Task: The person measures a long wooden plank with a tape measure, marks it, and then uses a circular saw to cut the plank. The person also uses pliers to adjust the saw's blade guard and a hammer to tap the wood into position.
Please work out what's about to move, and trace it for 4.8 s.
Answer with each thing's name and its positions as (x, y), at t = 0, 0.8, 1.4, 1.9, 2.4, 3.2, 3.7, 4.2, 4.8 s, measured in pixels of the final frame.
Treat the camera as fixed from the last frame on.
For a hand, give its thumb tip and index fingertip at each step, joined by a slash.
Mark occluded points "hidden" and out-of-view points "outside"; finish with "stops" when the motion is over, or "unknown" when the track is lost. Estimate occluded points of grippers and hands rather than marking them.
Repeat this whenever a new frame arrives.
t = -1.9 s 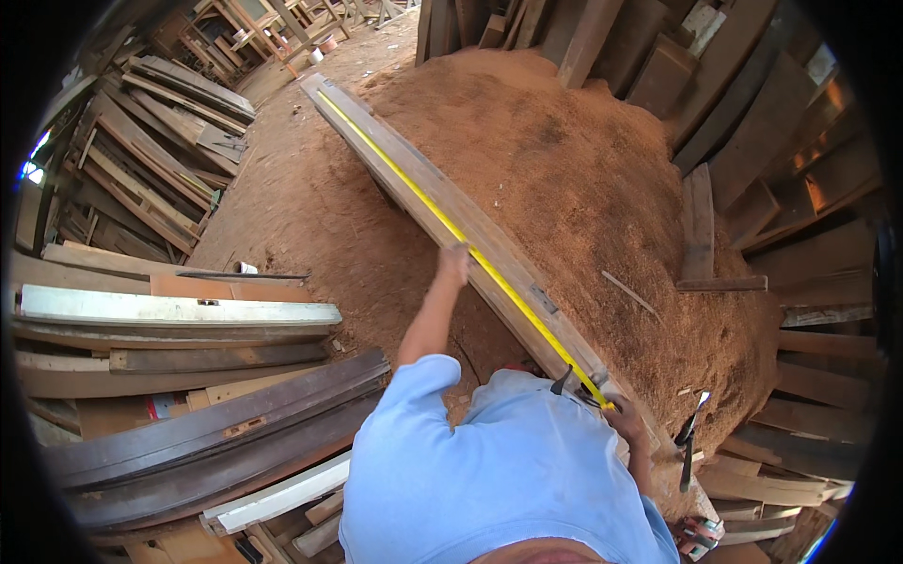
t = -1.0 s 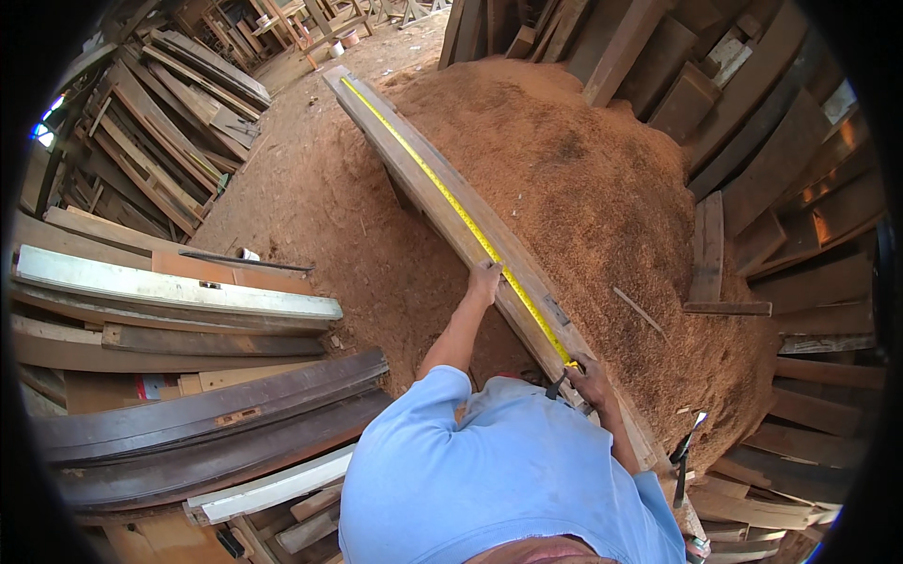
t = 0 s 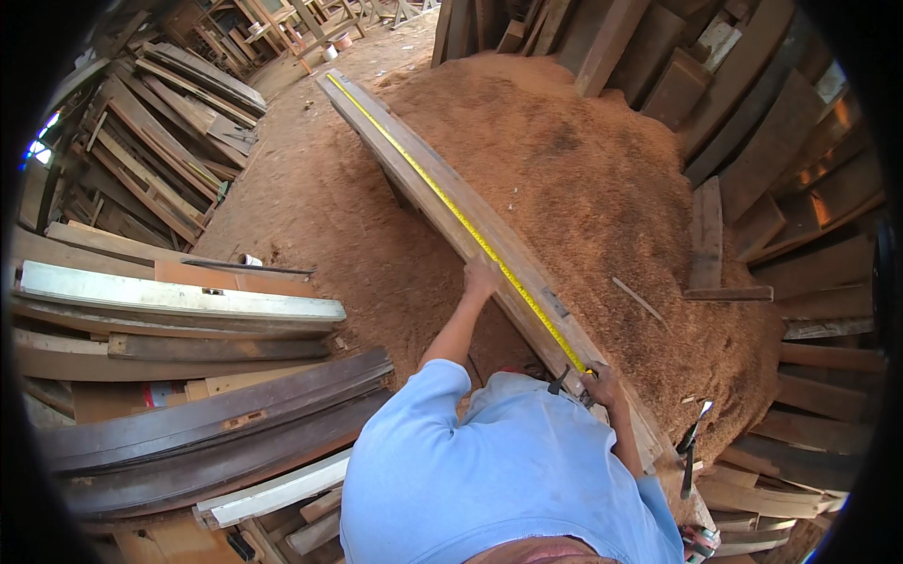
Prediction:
yellow tape measure: (588, 372) (588, 380) (652, 454) (651, 451) (652, 453) (650, 460) (611, 459) (602, 476) (618, 506)
left hand: (495, 265)/(481, 254) (497, 311)/(497, 289) (492, 299)/(492, 272) (490, 296)/(488, 270) (493, 296)/(488, 274) (504, 311)/(501, 280) (510, 301)/(497, 281) (521, 309)/(501, 288) (597, 414)/(617, 386)
right hand: (580, 378)/(584, 367) (575, 385)/(586, 371) (642, 459)/(653, 444) (643, 459)/(655, 444) (644, 457)/(656, 443) (636, 467)/(646, 450) (602, 465)/(607, 449) (593, 482)/(597, 469) (610, 508)/(618, 497)

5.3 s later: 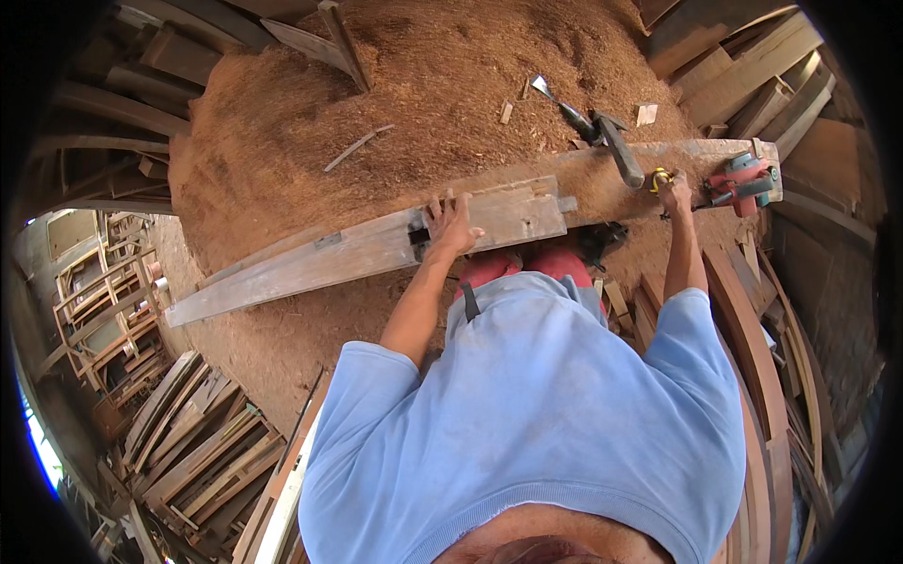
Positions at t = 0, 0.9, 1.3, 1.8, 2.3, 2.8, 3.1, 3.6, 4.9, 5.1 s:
large wooden try square: (327, 52) (327, 52) (327, 52) (327, 52) (327, 52) (327, 52) (327, 52) (335, 67) (409, 77) (397, 85)
left hand: (480, 233)/(465, 194) (488, 233)/(472, 192) (479, 226)/(470, 192) (465, 207)/(463, 186) (431, 206)/(428, 195) (427, 235)/(440, 198) (426, 241)/(441, 199) (435, 241)/(446, 202) (428, 141)/(423, 121) (395, 153)/(386, 128)
right hand: (658, 177)/(672, 173) (635, 184)/(651, 164) (601, 178)/(619, 164) (566, 184)/(580, 169) (578, 189)/(587, 183) (566, 189)/(571, 196) (491, 121)/(514, 97) (354, 13)/(361, 15) (530, 248)/(520, 252) (565, 286)/(565, 288)

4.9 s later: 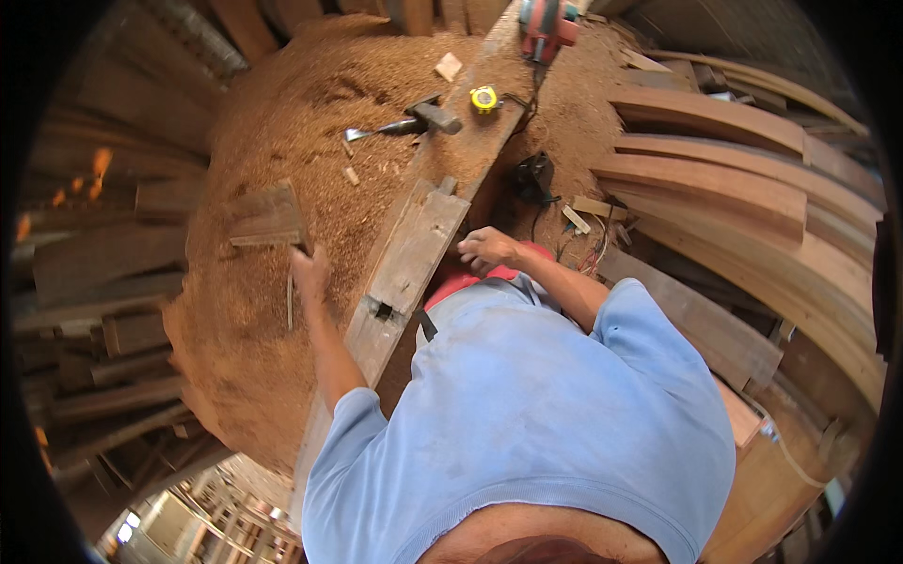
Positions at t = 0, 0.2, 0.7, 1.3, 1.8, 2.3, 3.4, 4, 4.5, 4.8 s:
long grey mortised plank: (364, 350) (364, 350) (364, 350) (395, 309) (366, 349) (365, 366) (365, 366) (365, 366) (365, 366) (357, 375)
small pale wood block: (449, 66) (449, 66) (449, 66) (449, 66) (449, 66) (449, 69) (403, 121) (423, 248) (423, 251) (433, 243)
left hand: (322, 248)/(308, 238) (320, 276)/(301, 266) (393, 258)/(364, 232) (416, 261)/(391, 237) (415, 276)/(394, 253) (419, 330)/(443, 331) (429, 295)/(451, 289) (400, 247)/(385, 234) (407, 251)/(395, 240) (393, 292)/(365, 269)
right hand: (464, 243)/(465, 253) (531, 240)/(534, 242) (511, 284)/(514, 283) (538, 209)/(537, 211) (458, 75)/(459, 68) (447, 79)/(442, 72) (440, 136)/(428, 133) (447, 257)/(439, 238) (444, 250)/(453, 253) (459, 234)/(463, 242)

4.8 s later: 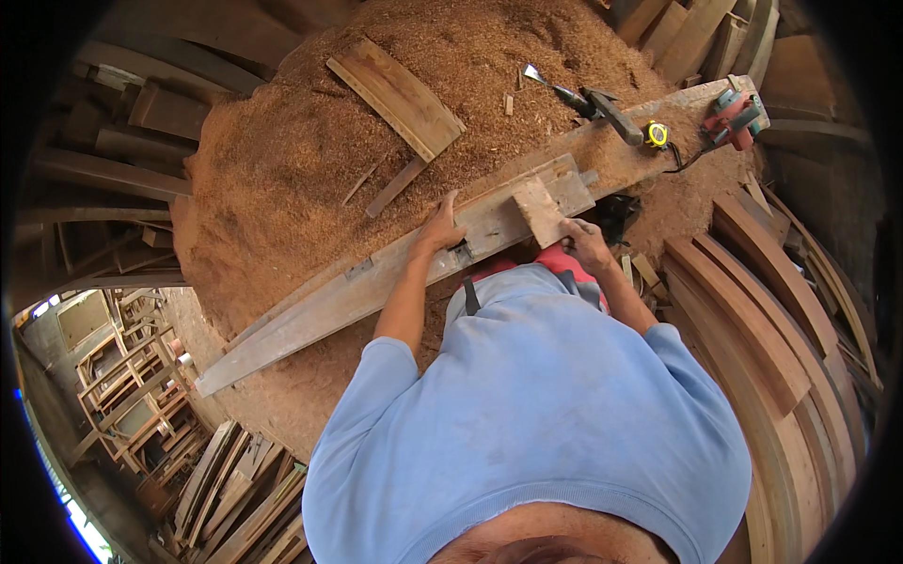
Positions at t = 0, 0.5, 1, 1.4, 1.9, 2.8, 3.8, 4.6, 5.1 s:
long grey mortised plank: (378, 282) (374, 277) (347, 281) (387, 276) (398, 271) (432, 262) stops
small pale wood block: (540, 211) (624, 223) (617, 201) (562, 228) hidden hidden hidden hidden hidden
left hand: (467, 228)/(454, 190) (453, 233)/(452, 202) (455, 239)/(457, 205) (448, 236)/(447, 205) (464, 225)/(468, 187) (545, 173)/(542, 167) (550, 154)/(540, 160) (510, 175)/(491, 179) (508, 171)/(491, 178)
right hand: (566, 220)/(562, 229) (636, 244)/(624, 245) (623, 221)/(621, 217) (574, 224)/(575, 215) (563, 228)/(556, 219) (551, 211)/(555, 214) (580, 192)/(573, 195) (554, 235)/(571, 218) (534, 234)/(565, 216)

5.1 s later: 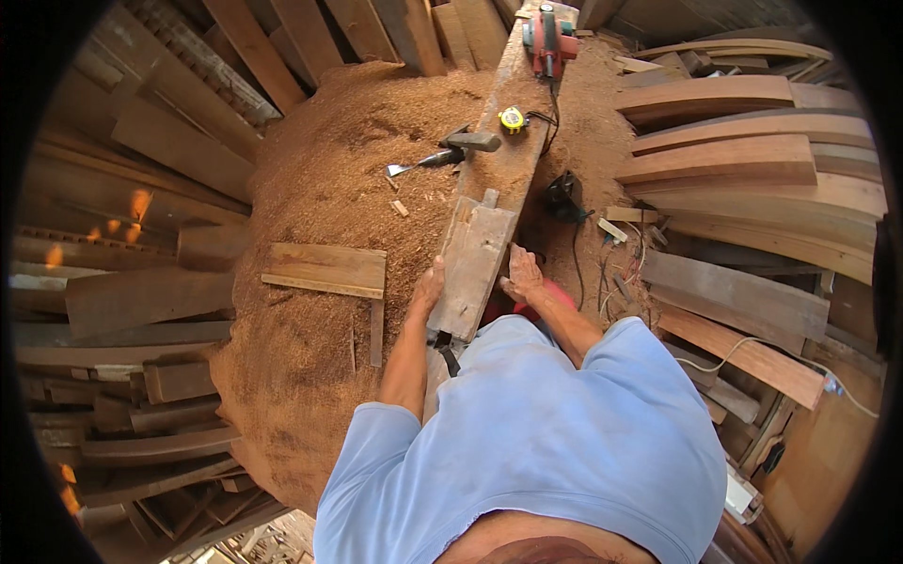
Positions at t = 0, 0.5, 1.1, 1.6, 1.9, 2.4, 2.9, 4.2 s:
long grey mortised plank: (437, 367) (429, 364) (435, 352) (449, 288) stops
small pale wood block: hidden (634, 288) (553, 86) (523, 152) (539, 81) hidden hidden hidden
left hand: (440, 256)/(439, 269) (450, 283)/(428, 265) (473, 290)/(458, 279) (478, 302)/(456, 274) (477, 296)/(456, 270) (494, 284)/(459, 264) (489, 272)/(443, 260) (622, 92)/(613, 98)
right hand: (504, 280)/(514, 246) (621, 298)/(625, 301) (570, 119)/(572, 134) (535, 171)/(550, 165) (539, 97)/(549, 101) (569, 206)/(572, 199) (646, 240)/(646, 249) unknown

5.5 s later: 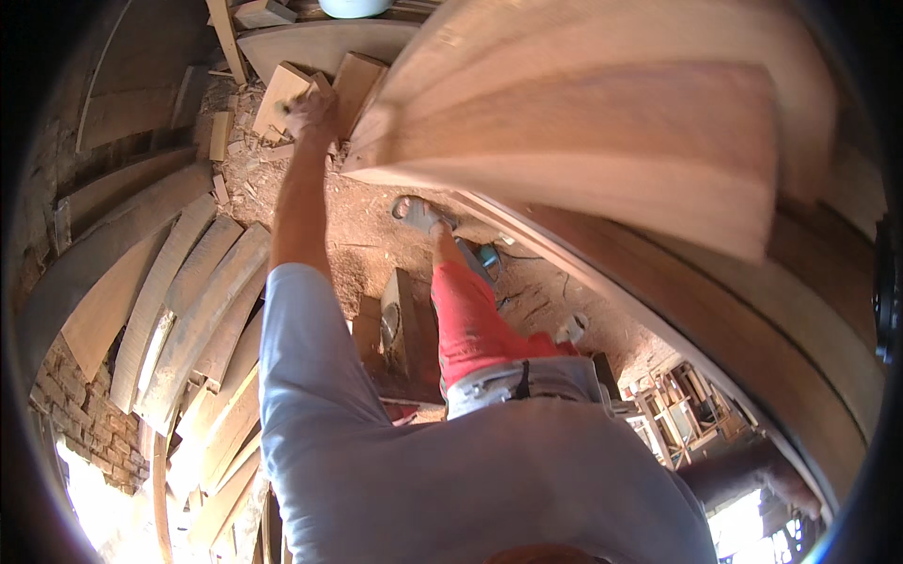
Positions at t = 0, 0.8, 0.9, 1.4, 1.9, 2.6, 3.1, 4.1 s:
long grey mortised plank: (525, 448) (525, 448) (525, 448) (525, 448) (525, 448) (543, 414) stops
short wide cracked board: (286, 102) (412, 472) (466, 491) (585, 436) (556, 385) (544, 378) (541, 371) (511, 383)
left hand: (329, 115)/(329, 101) (403, 486)/(397, 483) (449, 497)/(447, 494) (539, 461)/(531, 452) (502, 449)/(497, 442) (525, 409)/(508, 409) (530, 415)/(513, 417) (534, 413)/(518, 414)

